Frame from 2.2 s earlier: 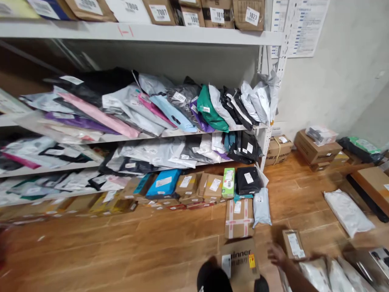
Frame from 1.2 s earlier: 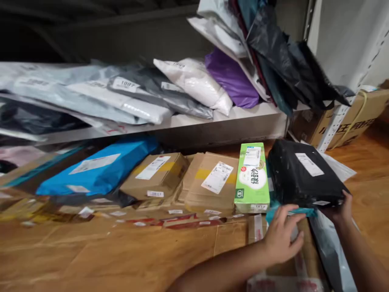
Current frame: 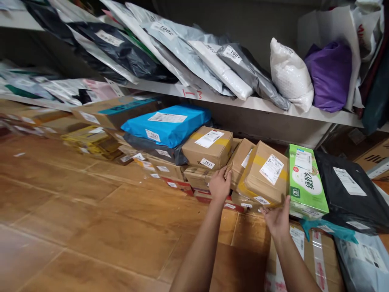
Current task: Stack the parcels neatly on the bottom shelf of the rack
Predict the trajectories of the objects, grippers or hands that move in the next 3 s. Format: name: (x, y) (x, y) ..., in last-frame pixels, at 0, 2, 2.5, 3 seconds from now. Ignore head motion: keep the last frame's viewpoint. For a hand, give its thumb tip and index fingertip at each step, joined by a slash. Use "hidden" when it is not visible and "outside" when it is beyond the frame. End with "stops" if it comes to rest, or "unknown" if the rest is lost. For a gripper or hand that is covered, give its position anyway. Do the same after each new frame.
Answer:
cardboard box with yellow tape: (266, 174) (253, 166) (253, 166) (252, 185)
left hand: (229, 171)/(227, 167) (247, 199)/(229, 187) (248, 186)/(232, 177) (234, 198)/(228, 193)

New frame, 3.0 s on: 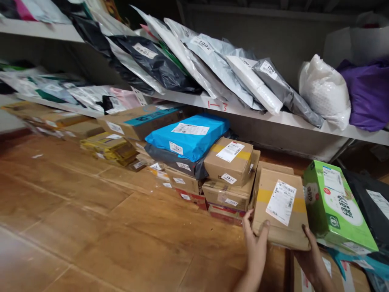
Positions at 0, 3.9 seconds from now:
cardboard box with yellow tape: (280, 206) (237, 140)
teal mailer parcel: (360, 262) (368, 240)
left hand: (264, 222)/(254, 214) (289, 222)/(290, 226)
right hand: (304, 229)/(295, 222) (377, 259)/(372, 257)

